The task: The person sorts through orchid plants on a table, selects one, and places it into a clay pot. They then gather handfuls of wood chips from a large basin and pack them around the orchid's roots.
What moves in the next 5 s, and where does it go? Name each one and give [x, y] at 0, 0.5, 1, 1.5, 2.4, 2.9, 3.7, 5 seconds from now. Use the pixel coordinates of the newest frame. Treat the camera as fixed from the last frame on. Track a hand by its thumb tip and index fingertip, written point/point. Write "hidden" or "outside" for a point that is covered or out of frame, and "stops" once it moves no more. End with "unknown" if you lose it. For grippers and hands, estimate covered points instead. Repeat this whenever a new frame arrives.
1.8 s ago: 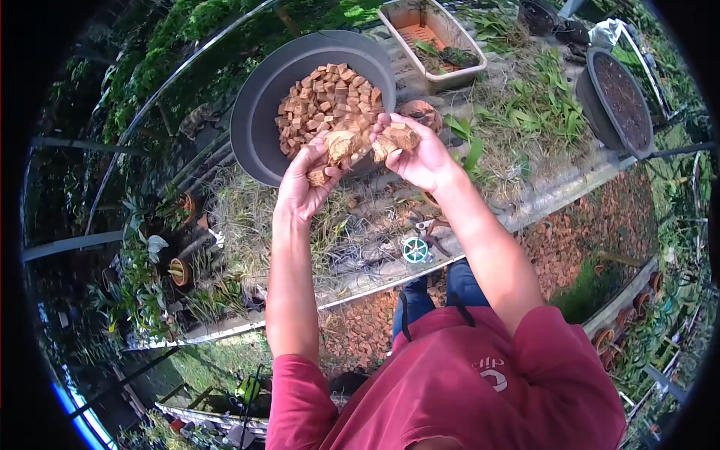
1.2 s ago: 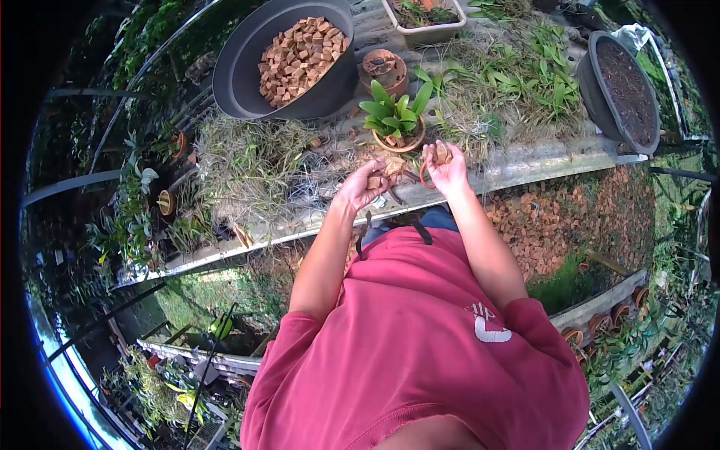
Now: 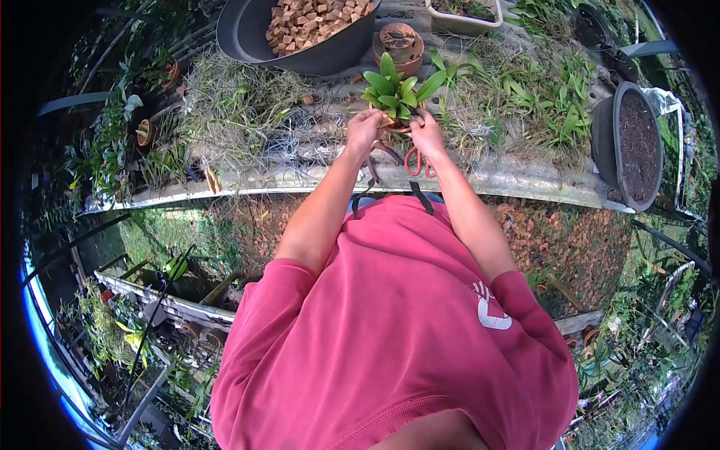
smaller handful of wood chips: hidden hidden hidden [395, 134] [404, 129] [394, 127] [416, 132] hidden
left hand: [379, 114]/[380, 112] [377, 117]/[374, 113] [392, 123]/[383, 115] [390, 137]/[388, 128] [377, 115]/[371, 112] [373, 113]/[371, 111] [370, 102]/[369, 96] [395, 82]/[396, 78]
right hand: [412, 119]/[416, 110] [416, 112]/[420, 105] [415, 124]/[419, 118] [389, 145]/[393, 126] [393, 131]/[406, 121] [385, 126]/[397, 118] [406, 128]/[413, 125] [425, 95]/[424, 77]

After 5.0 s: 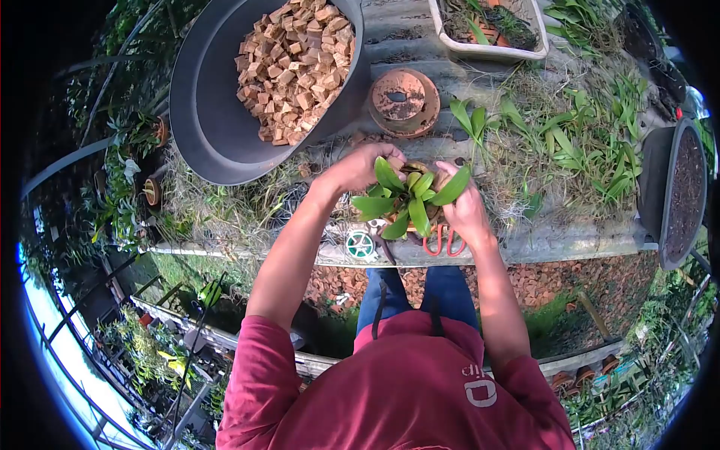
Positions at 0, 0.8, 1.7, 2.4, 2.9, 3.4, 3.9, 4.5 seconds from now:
smaller handful of wood chips: hidden [478, 180] [386, 328] [408, 325] [463, 278] hidden hidden hidden
left hand: [401, 177]/[403, 162] [358, 161]/[365, 147] [379, 313]/[386, 328] [391, 311]/[406, 322] [438, 261]/[452, 276] [424, 234]/[426, 236] [419, 223]/[425, 223] [417, 233]/[424, 235]
right hand: [442, 192]/[440, 167] [470, 185]/[475, 166] [381, 337]/[382, 322] [395, 336]/[408, 325] [457, 284]/[467, 280] [456, 186]/[453, 177] [439, 199]/[438, 188] [444, 211]/[439, 197]

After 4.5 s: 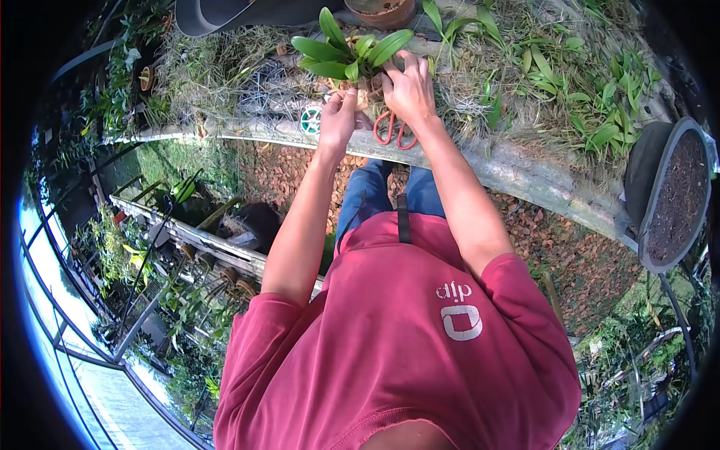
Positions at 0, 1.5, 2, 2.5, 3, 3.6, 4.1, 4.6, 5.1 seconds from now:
left hand: [354, 90]/[362, 96] [311, 64]/[313, 60] [305, 39]/[307, 33] [320, 52]/[330, 48] [323, 65]/[338, 50] [331, 39]/[330, 29] [334, 51]/[337, 34] [335, 52]/[333, 39] [340, 48]/[336, 38]
right hand: [388, 77]/[385, 63] [365, 47]/[362, 38] [363, 48]/[357, 34] [359, 46]/[347, 28] [363, 52]/[347, 38] [368, 70]/[350, 56] [370, 67]/[356, 51] [362, 48]/[348, 42] [366, 49]/[367, 43]

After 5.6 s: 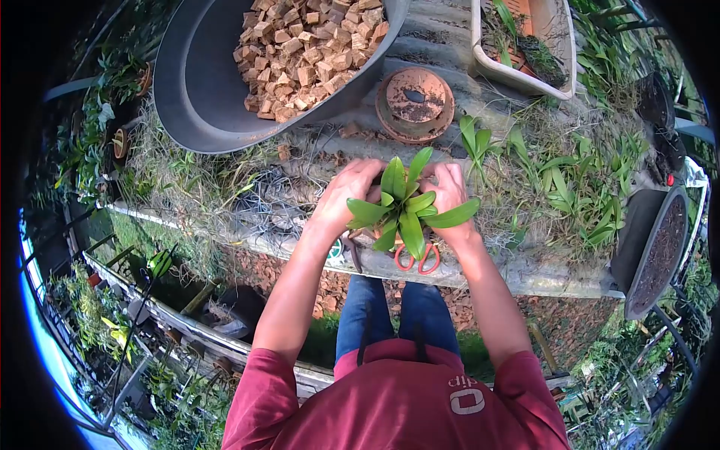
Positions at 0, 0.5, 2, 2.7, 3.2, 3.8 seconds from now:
left hand: [379, 192]/[384, 169] [376, 196]/[381, 178] [374, 204]/[375, 181] [362, 194]/[374, 182] [363, 207]/[374, 189] [361, 200]/[368, 193]
right hand: [415, 195]/[418, 186] [417, 189]/[423, 179] [419, 195]/[418, 180] [433, 214]/[425, 202] [418, 228]/[422, 208] [425, 215]/[431, 192]

